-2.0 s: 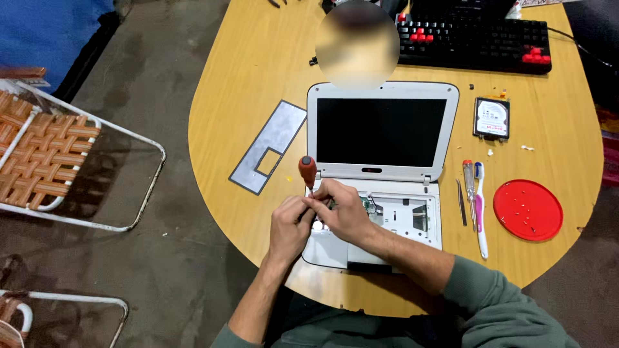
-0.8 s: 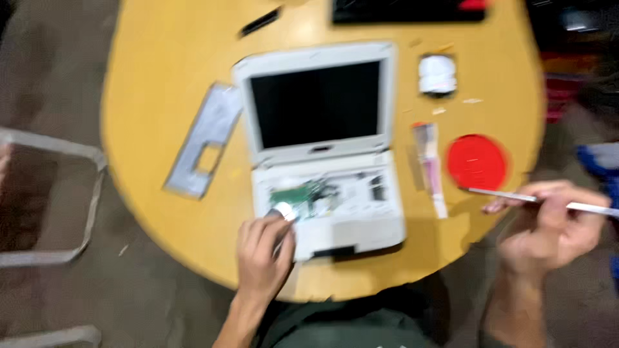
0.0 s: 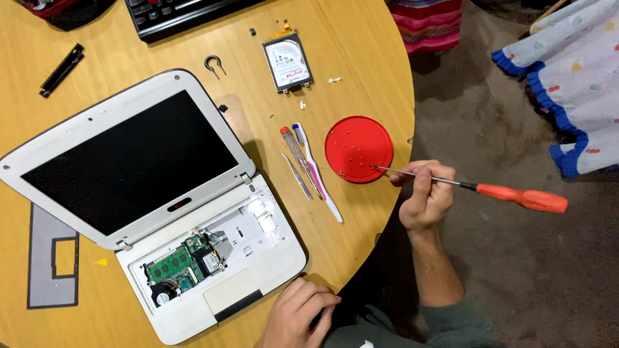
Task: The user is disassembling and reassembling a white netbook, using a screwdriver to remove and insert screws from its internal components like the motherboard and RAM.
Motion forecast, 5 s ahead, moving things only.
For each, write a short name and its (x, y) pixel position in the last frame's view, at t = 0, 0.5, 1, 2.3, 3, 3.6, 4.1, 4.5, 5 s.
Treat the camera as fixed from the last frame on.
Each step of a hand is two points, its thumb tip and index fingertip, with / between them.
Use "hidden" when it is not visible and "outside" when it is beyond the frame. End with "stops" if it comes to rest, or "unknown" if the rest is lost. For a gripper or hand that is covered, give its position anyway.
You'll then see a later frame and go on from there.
long screwdriver with orange-red handle: (474, 188) (471, 188) (491, 195) (491, 176) (488, 171) (489, 164) (487, 175) (368, 176) (356, 188)
tiny metal screw: hidden hidden hidden (383, 158) (383, 158) (385, 155) (355, 186) (268, 234) (258, 241)
left hand: (334, 303)/(338, 302) (332, 303)/(336, 301) (327, 292)/(330, 291) (322, 279)/(325, 276) (322, 280)/(325, 278) (321, 281)/(325, 278) (308, 262)/(312, 260) (260, 260)/(258, 233) (246, 253)/(255, 240)
right hand: (426, 171)/(420, 172) (423, 173)/(417, 172) (431, 178)/(422, 178) (441, 160)/(430, 159) (437, 157)/(427, 157) (437, 152)/(429, 152) (427, 172)/(417, 176) (331, 190)/(322, 199) (319, 200)/(311, 208)

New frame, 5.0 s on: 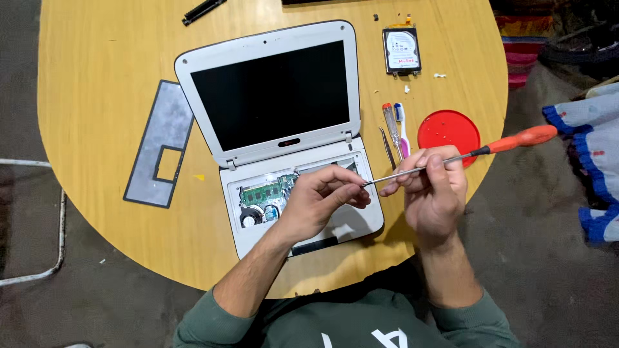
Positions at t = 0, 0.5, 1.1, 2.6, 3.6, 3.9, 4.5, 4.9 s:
long screwdriver with orange-red handle: (483, 151) (488, 158) (464, 164) (321, 160) (299, 200) (297, 200) (284, 198) (284, 192)
tiny metal screw: (365, 184) (362, 183) (351, 192) hidden hidden hidden hidden hidden
left hand: (357, 189)/(365, 181) (357, 186)/(362, 183) (351, 195)/(352, 190) (232, 237)/(232, 232) (229, 234)/(232, 232) (230, 238)/(233, 234) stops
right hand: (440, 157)/(426, 164) (442, 161)/(428, 169) (386, 178)/(398, 178) (277, 187)/(274, 186) (259, 211)/(259, 218) (258, 214)/(259, 216) (258, 215)/(261, 215) (256, 212)/(264, 217)

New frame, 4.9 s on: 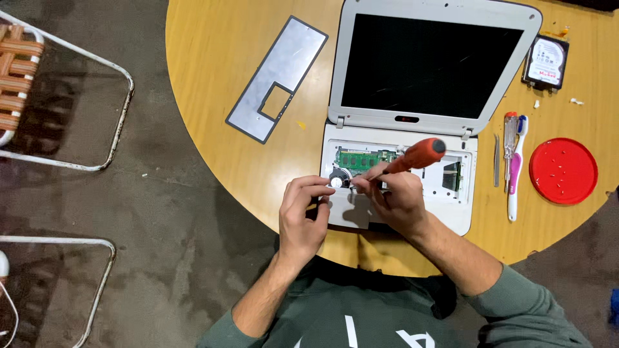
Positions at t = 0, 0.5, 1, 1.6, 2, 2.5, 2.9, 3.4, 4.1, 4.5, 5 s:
long screwdriver with orange-red handle: (393, 168) (392, 168) (386, 171) (365, 174) (371, 166) (358, 172) (356, 155) (350, 167) (368, 163) (370, 169) (370, 173)
left hand: (325, 198)/(333, 193) (325, 199)/(333, 193) (327, 189)/(328, 177) (380, 186)/(383, 191) (379, 186)/(377, 180) (379, 197)/(371, 193) (363, 185)/(365, 181) (370, 190)/(376, 188) (377, 187)/(373, 188) (373, 189)/(377, 191) (371, 189)/(377, 191)
right hand: (357, 178)/(362, 186) (357, 179)/(363, 186) (349, 182)/(366, 188) (356, 192)/(361, 196) (354, 179)/(364, 183) (353, 188)/(357, 190) (351, 189)/(350, 174) (352, 190)/(351, 179) (354, 191)/(367, 189) (356, 190)/(360, 191) (357, 195)/(361, 195)

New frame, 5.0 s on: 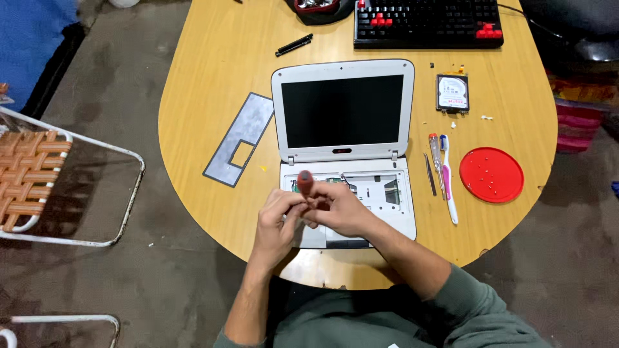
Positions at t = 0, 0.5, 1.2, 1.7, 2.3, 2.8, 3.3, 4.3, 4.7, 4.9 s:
long screwdriver with orange-red handle: (306, 190) (310, 187) (304, 186) (305, 182) (294, 187) (302, 189) (311, 185) (310, 190) (305, 193) (312, 188)

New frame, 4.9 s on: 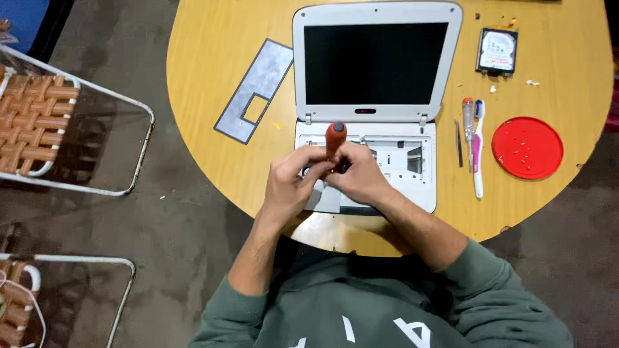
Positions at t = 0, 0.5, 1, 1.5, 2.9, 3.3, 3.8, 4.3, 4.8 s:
long screwdriver with orange-red handle: (332, 150) (325, 150) (345, 127) (368, 111) (388, 112) (392, 116) stops
left hand: (333, 161)/(337, 157) (331, 163)/(324, 156) (295, 156)/(304, 140) (318, 176)/(317, 164) (313, 169)/(317, 165) (310, 168)/(316, 167) (315, 173)/(319, 174) (318, 174)/(321, 177) (321, 177)/(322, 178)
right hand: (323, 172)/(332, 169) (321, 174)/(328, 169) (326, 163)/(328, 160) (334, 153)/(339, 147) (338, 149)/(342, 144) (341, 147)/(343, 142) stops

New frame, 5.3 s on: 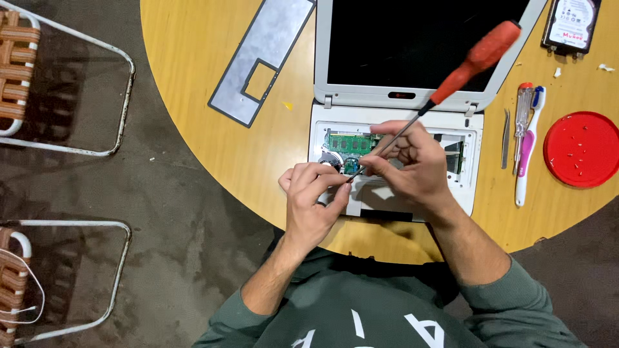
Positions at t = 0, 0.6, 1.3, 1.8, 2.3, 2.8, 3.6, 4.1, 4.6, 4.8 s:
long screwdriver with orange-red handle: (428, 105) (428, 123) (426, 130) (410, 138) (402, 149) (398, 155) (373, 156) (340, 146) (358, 166) (352, 156)
left hand: (351, 185)/(350, 182) (321, 187)/(313, 163) (321, 187)/(309, 170) (318, 188)/(307, 175) (318, 187)/(309, 176) (318, 188)/(309, 176) (321, 179)/(314, 166) (341, 162)/(345, 166) (355, 175)/(361, 172) (348, 175)/(361, 171)
right hand: (366, 161)/(372, 131) (363, 155)/(372, 129) (362, 156)/(367, 138) (352, 161)/(355, 143) (346, 158)/(348, 153) (349, 165)/(348, 159) (343, 166)/(340, 158) (337, 171)/(344, 159) (333, 174)/(350, 167) (337, 175)/(345, 178)

